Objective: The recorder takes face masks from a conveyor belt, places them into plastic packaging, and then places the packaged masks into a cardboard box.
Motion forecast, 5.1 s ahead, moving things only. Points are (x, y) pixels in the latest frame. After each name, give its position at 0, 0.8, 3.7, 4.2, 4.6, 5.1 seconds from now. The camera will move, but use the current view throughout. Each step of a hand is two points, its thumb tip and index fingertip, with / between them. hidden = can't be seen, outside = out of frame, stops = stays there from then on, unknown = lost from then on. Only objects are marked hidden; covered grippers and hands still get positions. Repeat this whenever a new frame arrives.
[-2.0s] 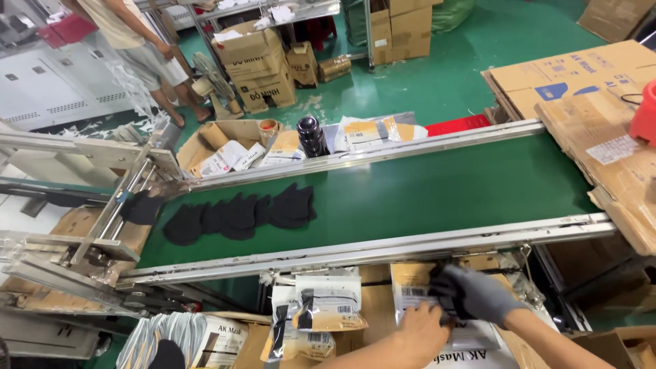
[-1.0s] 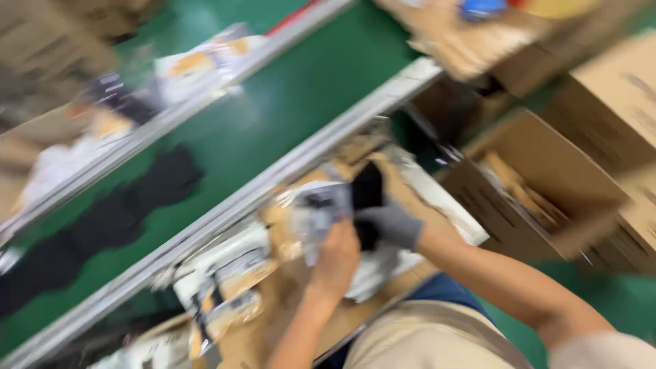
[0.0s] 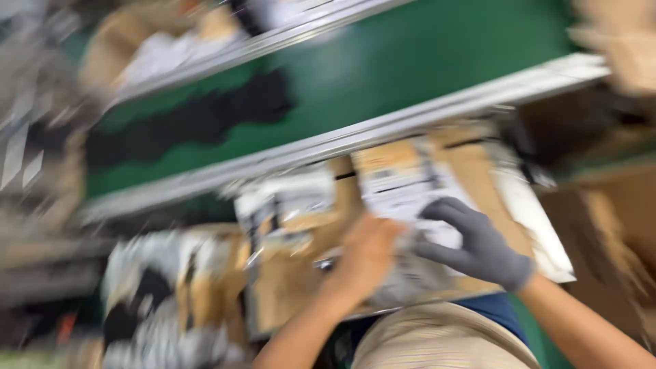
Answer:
AK Mask plastic pouch: (395, 272) (285, 214) (280, 239) stops
stack of black masks: hidden (398, 57) (398, 57) (398, 57) (398, 57) (407, 98)
left hand: (396, 234)/(401, 228) (264, 211)/(231, 202) (232, 143)/(219, 119) (296, 128)/(277, 96) (329, 95)/(313, 71) (348, 95)/(340, 71)
right hand: (420, 250)/(421, 227) (333, 221)/(320, 211) unknown

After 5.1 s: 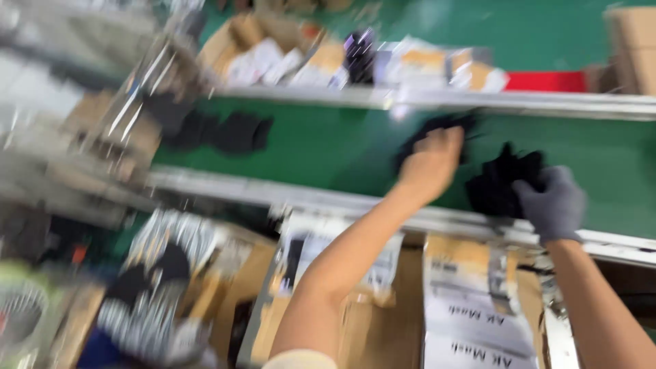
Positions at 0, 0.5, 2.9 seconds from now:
left hand: (448, 155)/(453, 132) (487, 285)/(458, 187) (521, 350)/(522, 323)

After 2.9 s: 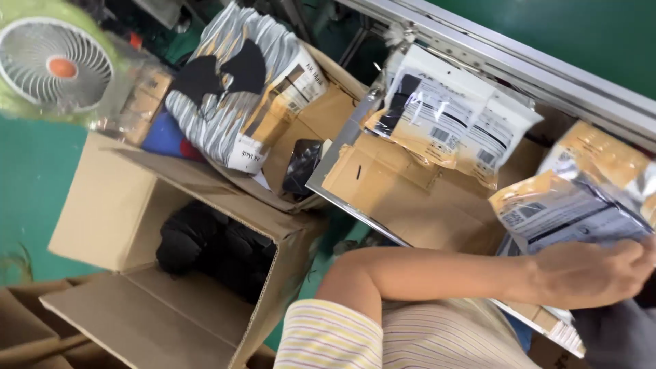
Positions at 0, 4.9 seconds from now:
AK Mask plastic pouch: (569, 213) (454, 119)
left hand: (629, 286)/(647, 263) (127, 107)/(129, 80)

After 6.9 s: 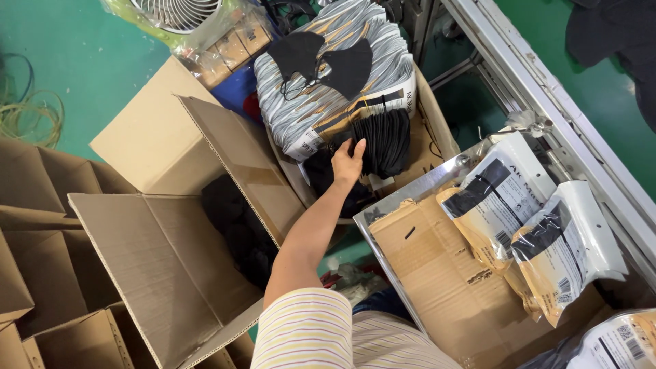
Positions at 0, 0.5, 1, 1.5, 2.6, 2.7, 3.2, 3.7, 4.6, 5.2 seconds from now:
thick bundle of black masks: (381, 141) (378, 143) (426, 149) stops
stack of black masks: hidden hidden outside outside outside outside outside outside (644, 364) outside
AK Mask plastic pouch: hidden hidden outside outside outside outside outside outside (638, 350) (640, 365)
left hand: (363, 141)/(349, 139) (356, 142)/(344, 138) (352, 122)/(341, 114) outside outside outside outside outside (558, 349)/(560, 349) outside/(583, 365)

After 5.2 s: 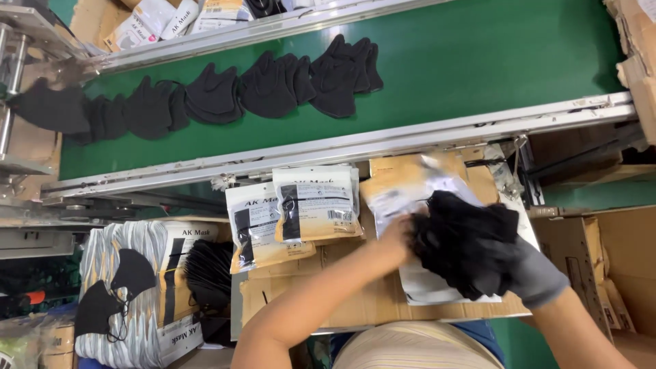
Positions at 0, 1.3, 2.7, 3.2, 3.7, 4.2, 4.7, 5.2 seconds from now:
stack of black masks: (463, 244) (451, 304) hidden hidden hidden hidden hidden hidden
AK Mask plastic pouch: (408, 205) (406, 310) (265, 212) (267, 220) stops
stack of black masks: (343, 75) (343, 75) (343, 75) (491, 70) (409, 76) (443, 92) (430, 187) (427, 200)
left hand: (421, 233)/(419, 228) (446, 285)/(447, 280) (264, 203)/(220, 181) (307, 128)/(290, 95) (375, 108)/(358, 70) (377, 103)/(361, 72) (423, 214)/(391, 133) (420, 215)/(413, 143)
right hand: (487, 241)/(475, 211) (437, 309)/(429, 298) (403, 173)/(396, 144) (491, 65)/(514, 50) (417, 63)/(454, 28) (438, 91)/(460, 68) (442, 205)/(450, 145) (428, 212)/(425, 169)

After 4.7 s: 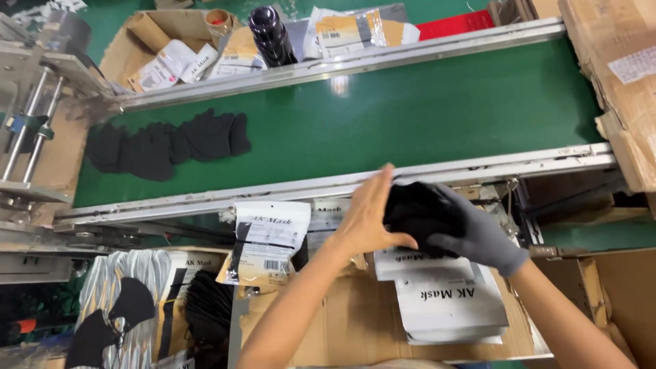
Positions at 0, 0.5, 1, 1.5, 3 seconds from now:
stack of black masks: (422, 217) (421, 228) (441, 201) (485, 219) hidden
AK Mask plastic pouch: (420, 261) (420, 261) (420, 261) (425, 245) (396, 317)
left hand: (415, 242)/(387, 167) (414, 245)/(407, 177) (407, 265)/(401, 249) (422, 281)/(426, 273) (418, 283)/(428, 277)
right hand: (433, 235)/(441, 180) (421, 242)/(419, 201) (447, 230)/(436, 196) (488, 234)/(485, 196) (450, 300)/(451, 270)

